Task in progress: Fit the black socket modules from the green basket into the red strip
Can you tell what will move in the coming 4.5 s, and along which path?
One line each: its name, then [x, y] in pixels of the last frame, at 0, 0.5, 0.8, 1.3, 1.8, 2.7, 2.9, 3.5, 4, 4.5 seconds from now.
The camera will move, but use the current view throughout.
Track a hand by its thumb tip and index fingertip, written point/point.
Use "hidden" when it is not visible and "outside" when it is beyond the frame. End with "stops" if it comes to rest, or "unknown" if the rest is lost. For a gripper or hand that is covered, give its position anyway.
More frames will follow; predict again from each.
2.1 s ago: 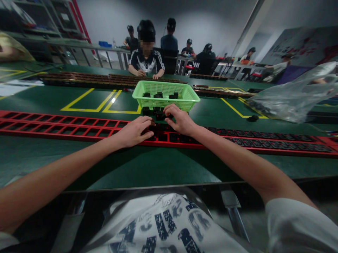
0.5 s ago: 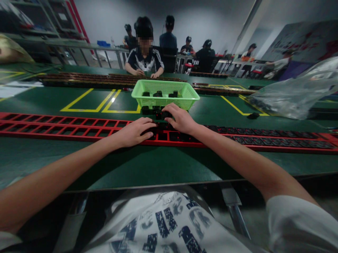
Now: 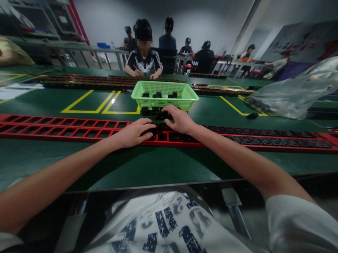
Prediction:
black socket module: [166, 115] [165, 116] [163, 126] [158, 130] [157, 131] stops
right hand: [166, 120]/[161, 113] [165, 118]/[159, 114] [160, 127]/[161, 125] [160, 129]/[159, 130] [159, 129]/[158, 131] [159, 128]/[157, 129] [160, 127]/[158, 129] [160, 129]/[158, 132] [159, 133]/[157, 133] [159, 139]/[156, 136]

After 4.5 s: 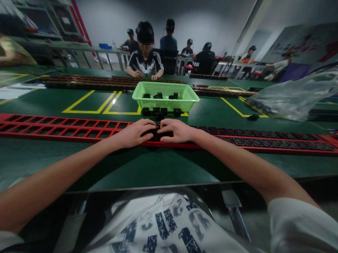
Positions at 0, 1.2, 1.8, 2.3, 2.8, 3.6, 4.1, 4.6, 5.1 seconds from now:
black socket module: [146, 111] [146, 111] [146, 111] [146, 111] [145, 111] [139, 120] [142, 118] [144, 118] [142, 126]
left hand: [153, 135]/[157, 132] [153, 135]/[157, 129] [152, 132]/[154, 128] [149, 128]/[152, 127] [146, 116]/[148, 108] [144, 124]/[143, 117] [144, 121]/[147, 114] [147, 124]/[148, 114] [146, 129]/[148, 119]
right hand: [159, 140]/[156, 137] [158, 139]/[157, 136] [159, 139]/[157, 133] [162, 132]/[164, 134] stops

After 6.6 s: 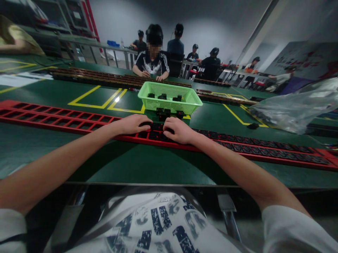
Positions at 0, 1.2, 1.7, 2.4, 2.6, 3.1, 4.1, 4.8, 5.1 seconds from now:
black socket module: [162, 117] [162, 117] [162, 117] [162, 117] [162, 117] [162, 117] [162, 117] [152, 115] [150, 114]
left hand: [150, 127]/[152, 125] [149, 129]/[152, 124] [149, 129]/[152, 124] [149, 129]/[152, 124] [149, 130]/[152, 124] [151, 129]/[155, 121] [151, 130]/[157, 122] [151, 125]/[154, 116] [151, 124]/[153, 118]
right hand: [164, 132]/[165, 134] [163, 132]/[165, 134] [163, 132]/[164, 134] [163, 132]/[164, 133] [164, 131]/[164, 132] [166, 122]/[166, 120] [163, 126]/[160, 121] [163, 126]/[161, 124] [163, 126]/[161, 124]

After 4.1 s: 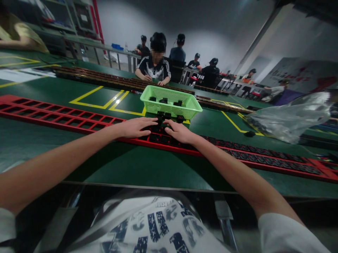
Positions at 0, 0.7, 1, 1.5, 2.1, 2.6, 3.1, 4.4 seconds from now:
black socket module: [161, 120] [153, 118] [152, 117] [150, 116] [147, 117] [147, 119] [146, 119] [148, 131]
left hand: [151, 133]/[157, 125] [152, 128]/[155, 120] [151, 127]/[153, 121] [151, 126]/[152, 120] [150, 122]/[150, 114] [144, 120]/[148, 121] [148, 123]/[149, 114] [149, 134]/[154, 130]

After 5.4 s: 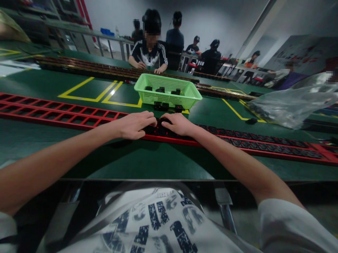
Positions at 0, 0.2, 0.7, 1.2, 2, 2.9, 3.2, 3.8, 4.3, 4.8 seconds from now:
left hand: [143, 132]/[152, 129] [144, 130]/[153, 128] [144, 130]/[151, 128] [150, 126]/[153, 127] [155, 128]/[151, 128] [154, 133]/[152, 128] [153, 124]/[154, 118] stops

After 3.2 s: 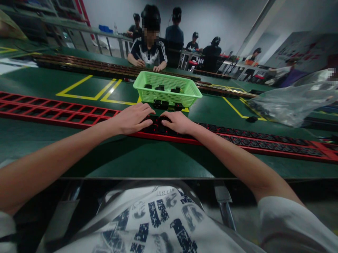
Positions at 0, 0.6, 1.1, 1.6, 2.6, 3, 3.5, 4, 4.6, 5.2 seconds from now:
black socket module: [157, 103] [157, 103] [157, 103] [157, 103] [157, 103] [157, 103] [146, 106] [137, 108] [138, 107] [139, 112]
black socket module: [165, 105] [165, 105] [165, 105] [165, 105] [165, 105] [165, 105] [153, 106] [147, 112] stops
black socket module: [178, 106] [178, 106] [178, 106] [178, 106] [178, 105] [173, 108] [170, 110] [166, 112] stops
left hand: [152, 123]/[154, 117] [151, 123]/[153, 115] [152, 123]/[153, 116] [151, 123]/[153, 116] [152, 123]/[153, 116] [152, 123]/[153, 116] [146, 110]/[147, 105] [139, 109]/[140, 107] [141, 112]/[143, 103] [142, 111]/[141, 115]
right hand: [161, 122]/[159, 118] [161, 121]/[159, 118] [161, 121]/[158, 117] [161, 122]/[158, 118] [175, 109]/[174, 106] [169, 111]/[166, 105] [152, 103]/[148, 105] [164, 115]/[161, 114] stops

